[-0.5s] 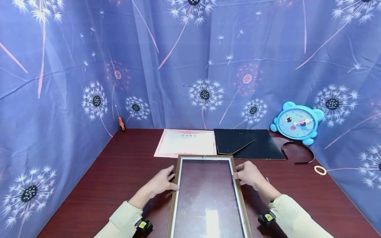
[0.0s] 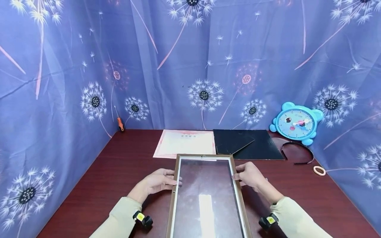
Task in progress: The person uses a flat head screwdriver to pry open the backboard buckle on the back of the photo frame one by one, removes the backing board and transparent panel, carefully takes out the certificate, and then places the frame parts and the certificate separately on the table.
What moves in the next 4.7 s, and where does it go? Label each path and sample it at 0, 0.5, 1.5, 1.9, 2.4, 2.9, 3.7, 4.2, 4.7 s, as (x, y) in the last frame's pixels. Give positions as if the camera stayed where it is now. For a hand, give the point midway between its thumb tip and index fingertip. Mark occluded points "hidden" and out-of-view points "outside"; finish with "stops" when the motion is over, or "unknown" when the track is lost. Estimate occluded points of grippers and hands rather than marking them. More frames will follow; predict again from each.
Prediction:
transparent panel: (206, 198) (206, 196) (206, 197) (206, 197) (206, 197) (206, 196) (207, 198) (207, 194) (209, 174)
right hand: (235, 174) (234, 175) (229, 164) (215, 160) (209, 160) (207, 157) (211, 159) (212, 154) (220, 138)

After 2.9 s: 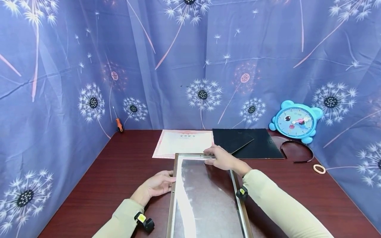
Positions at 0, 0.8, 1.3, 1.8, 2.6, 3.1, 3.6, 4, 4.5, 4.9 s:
transparent panel: (205, 196) (206, 198) (206, 194) (208, 174) (165, 122) (141, 144) (124, 156) (125, 169) (120, 175) (115, 174)
left hand: (181, 177) (179, 179) (179, 179) (180, 181) (179, 180) (179, 180) (180, 183) (179, 181) (183, 191) (183, 195)
right hand: (206, 157) (210, 159) (210, 154) (219, 138) (205, 128) (174, 139) (154, 132) (145, 137) (140, 143) (140, 147)

